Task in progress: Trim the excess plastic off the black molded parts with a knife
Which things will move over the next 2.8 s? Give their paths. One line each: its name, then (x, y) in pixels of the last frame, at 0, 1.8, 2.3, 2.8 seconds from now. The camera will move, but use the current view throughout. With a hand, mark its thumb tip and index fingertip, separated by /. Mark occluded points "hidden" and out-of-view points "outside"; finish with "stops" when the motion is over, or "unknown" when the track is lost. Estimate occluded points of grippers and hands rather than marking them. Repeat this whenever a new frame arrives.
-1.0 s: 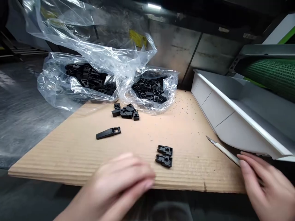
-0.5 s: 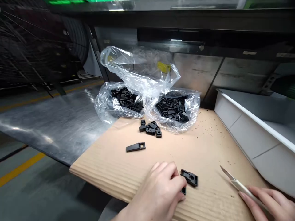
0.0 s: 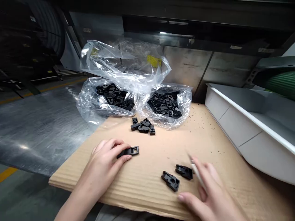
long tapered black plastic lever: (128, 152) hidden hidden (193, 194)

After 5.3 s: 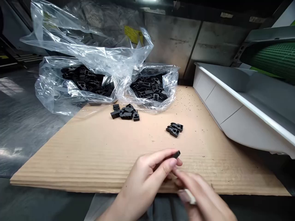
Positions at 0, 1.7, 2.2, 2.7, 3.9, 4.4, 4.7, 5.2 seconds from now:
long tapered black plastic lever: (170, 160) (177, 167) (178, 168) (178, 170) (175, 164) (176, 164) stops
left hand: (175, 161)/(180, 161) (174, 167)/(177, 182) (174, 166)/(179, 179) (176, 169)/(180, 181) (175, 170)/(187, 161) (172, 169)/(185, 158) stops

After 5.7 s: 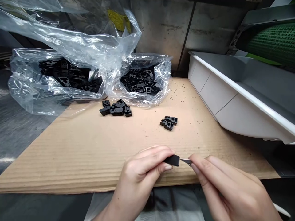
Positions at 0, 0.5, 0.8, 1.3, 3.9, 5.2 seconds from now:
craft knife with pale handle: (188, 162) (187, 168) (186, 164) (185, 168) (184, 169) hidden
long tapered black plastic lever: (171, 160) (172, 162) (171, 162) (171, 161) (168, 164) (164, 165)
left hand: (166, 162)/(177, 155) (166, 163)/(177, 158) (165, 164)/(177, 157) (165, 165)/(177, 156) (164, 167)/(175, 161) (161, 162)/(172, 169)
right hand: (201, 173)/(189, 162) (201, 177)/(187, 171) (198, 172)/(185, 166) (196, 179)/(184, 169) (190, 177)/(182, 168) unknown

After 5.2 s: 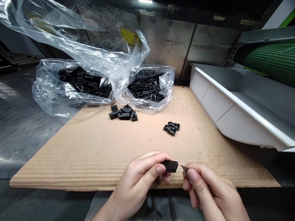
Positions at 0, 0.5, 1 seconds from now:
left hand: (167, 163)/(176, 170) (162, 164)/(173, 170) (170, 170)/(178, 167)

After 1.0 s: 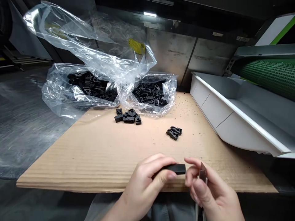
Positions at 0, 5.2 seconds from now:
short black molded clip: (172, 134) (177, 172)
left hand: (176, 171)/(182, 169) (169, 180)/(177, 166)

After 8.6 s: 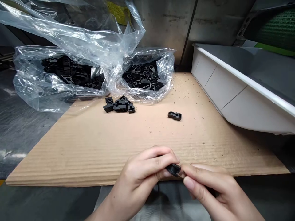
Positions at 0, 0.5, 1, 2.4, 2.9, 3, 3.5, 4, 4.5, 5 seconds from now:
craft knife with pale handle: (182, 176) (197, 173) (183, 170) (185, 179) (182, 184) (170, 217) (192, 174) (184, 172) (198, 182) (208, 190)
short black molded clip: (173, 169) (173, 164) (172, 167) (175, 173) (177, 177) (177, 172) (174, 164) (174, 167) (175, 168) (178, 170)
left hand: (169, 167)/(184, 170) (171, 169)/(182, 167) (173, 171)/(182, 171) (164, 169)/(185, 167) (170, 172)/(190, 171) (168, 171)/(189, 169) (167, 164)/(180, 173) (168, 164)/(179, 175) (168, 165)/(179, 177) (174, 171)/(182, 178)
right hand: (185, 180)/(179, 189) (197, 182)/(190, 167) (189, 177)/(180, 175) (192, 185)/(186, 183) (179, 188)/(190, 214) (176, 200)/outside (191, 182)/(181, 163) (191, 176)/(183, 177) (189, 189)/(190, 198) (191, 181)/(189, 189)

